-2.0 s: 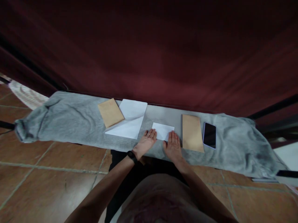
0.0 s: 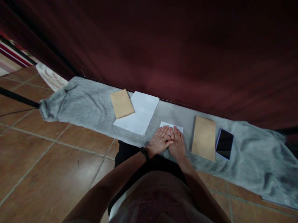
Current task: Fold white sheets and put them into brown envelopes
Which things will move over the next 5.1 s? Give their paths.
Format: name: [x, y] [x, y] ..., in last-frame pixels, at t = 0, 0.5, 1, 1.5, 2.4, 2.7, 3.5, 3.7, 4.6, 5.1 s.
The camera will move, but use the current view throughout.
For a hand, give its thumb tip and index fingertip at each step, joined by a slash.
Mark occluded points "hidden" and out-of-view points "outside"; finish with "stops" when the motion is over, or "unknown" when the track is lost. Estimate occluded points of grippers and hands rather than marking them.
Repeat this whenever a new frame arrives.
left hand: [173, 142]/[171, 130] [172, 146]/[171, 131] [171, 139]/[172, 130] [167, 133]/[166, 123] [165, 132]/[164, 123] [163, 131]/[162, 122] [166, 140]/[164, 130] [164, 140]/[164, 129] [173, 144]/[175, 133] [173, 136]/[172, 126]
right hand: [169, 140]/[168, 130] [174, 139]/[178, 130] [175, 141]/[180, 132] [176, 141]/[181, 132] [171, 135]/[177, 127] [174, 137]/[182, 129] [176, 138]/[183, 130] [174, 138]/[179, 130] [175, 146]/[179, 136] [174, 145]/[179, 136]

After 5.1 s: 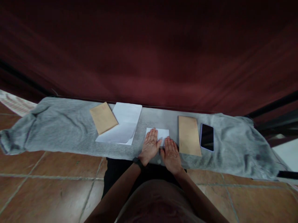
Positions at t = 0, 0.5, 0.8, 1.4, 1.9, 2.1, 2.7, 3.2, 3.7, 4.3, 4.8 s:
left hand: [160, 141]/[158, 131] [150, 143]/[148, 134] [145, 147]/[152, 141] [147, 139]/[149, 140] unknown
right hand: [163, 150]/[166, 140] [162, 150]/[166, 140] [163, 150]/[166, 140] [167, 145]/[165, 140] [168, 135]/[166, 135] [168, 134]/[167, 133] [166, 135]/[166, 129] [156, 142]/[157, 133] [161, 143]/[165, 133] [148, 145]/[146, 139] [147, 139]/[147, 131]

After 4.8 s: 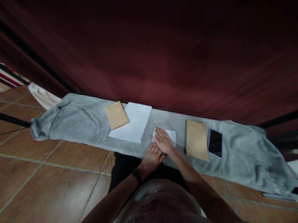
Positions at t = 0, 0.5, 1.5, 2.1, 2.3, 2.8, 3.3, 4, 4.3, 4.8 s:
left hand: [164, 156]/[163, 147] [163, 155]/[163, 145] [175, 142]/[176, 134] [160, 142]/[158, 131] [157, 142]/[156, 132] [160, 149]/[166, 143] [158, 145]/[164, 142] [157, 139]/[154, 131] [155, 140]/[156, 131] [167, 146]/[167, 136]
right hand: [155, 138]/[155, 131] [164, 144]/[168, 134] [168, 156]/[169, 148] [170, 157]/[173, 146] [171, 157]/[173, 146] [171, 154]/[171, 145] [169, 149]/[167, 140] [176, 135]/[175, 137] [175, 135]/[177, 129] [166, 145]/[164, 136]

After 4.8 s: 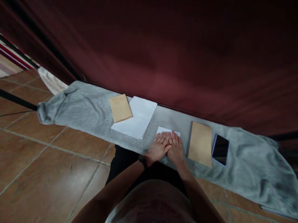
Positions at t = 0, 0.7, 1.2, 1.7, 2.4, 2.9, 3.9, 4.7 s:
folded white sheet: [168, 137] [168, 137] [168, 137] [168, 137] [168, 137] [168, 137] [168, 138] [169, 121]
left hand: [169, 146]/[170, 136] [169, 150]/[170, 137] [168, 142]/[165, 131] [165, 142]/[166, 131] [166, 144]/[167, 134] [165, 147]/[168, 138] [165, 148]/[167, 138] [154, 141]/[152, 129]
right hand: [168, 144]/[167, 135] [170, 144]/[176, 135] [172, 146]/[179, 137] [165, 139]/[167, 131] [168, 140]/[171, 131] [169, 141]/[172, 132] [174, 137]/[174, 131] [178, 130]/[175, 128]

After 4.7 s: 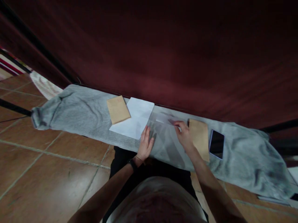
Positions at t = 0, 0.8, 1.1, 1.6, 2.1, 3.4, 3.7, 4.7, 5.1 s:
folded white sheet: [166, 120] [168, 136] stops
left hand: [153, 140]/[150, 129] [167, 142]/[170, 133] [166, 141]/[169, 131] [164, 138]/[164, 128] [161, 137]/[159, 127] [163, 150]/[165, 140] [162, 150]/[163, 138] [167, 140]/[164, 130] [162, 139]/[163, 129]
right hand: [176, 128]/[173, 126] [169, 140]/[166, 133] [166, 137]/[165, 129] [168, 138]/[171, 130] [170, 140]/[177, 133] [161, 148]/[162, 138] [165, 149]/[169, 139] [171, 151]/[175, 141] [165, 141]/[166, 133]

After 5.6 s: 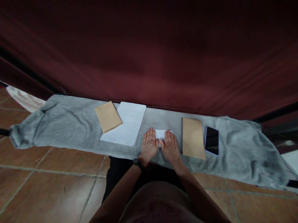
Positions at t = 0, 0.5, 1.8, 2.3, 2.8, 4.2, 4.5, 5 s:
left hand: [157, 141]/[155, 130] [155, 139]/[151, 129] [158, 141]/[155, 132] [156, 140]/[151, 131] [158, 146]/[158, 136] [149, 133]/[147, 128] [149, 141]/[148, 130] [152, 140]/[153, 135]
right hand: [161, 141]/[166, 132] [165, 142]/[172, 133] [162, 142]/[165, 133] [166, 142]/[171, 133] [166, 142]/[172, 134] [171, 138]/[169, 141] [172, 133]/[171, 132] [161, 146]/[161, 137]

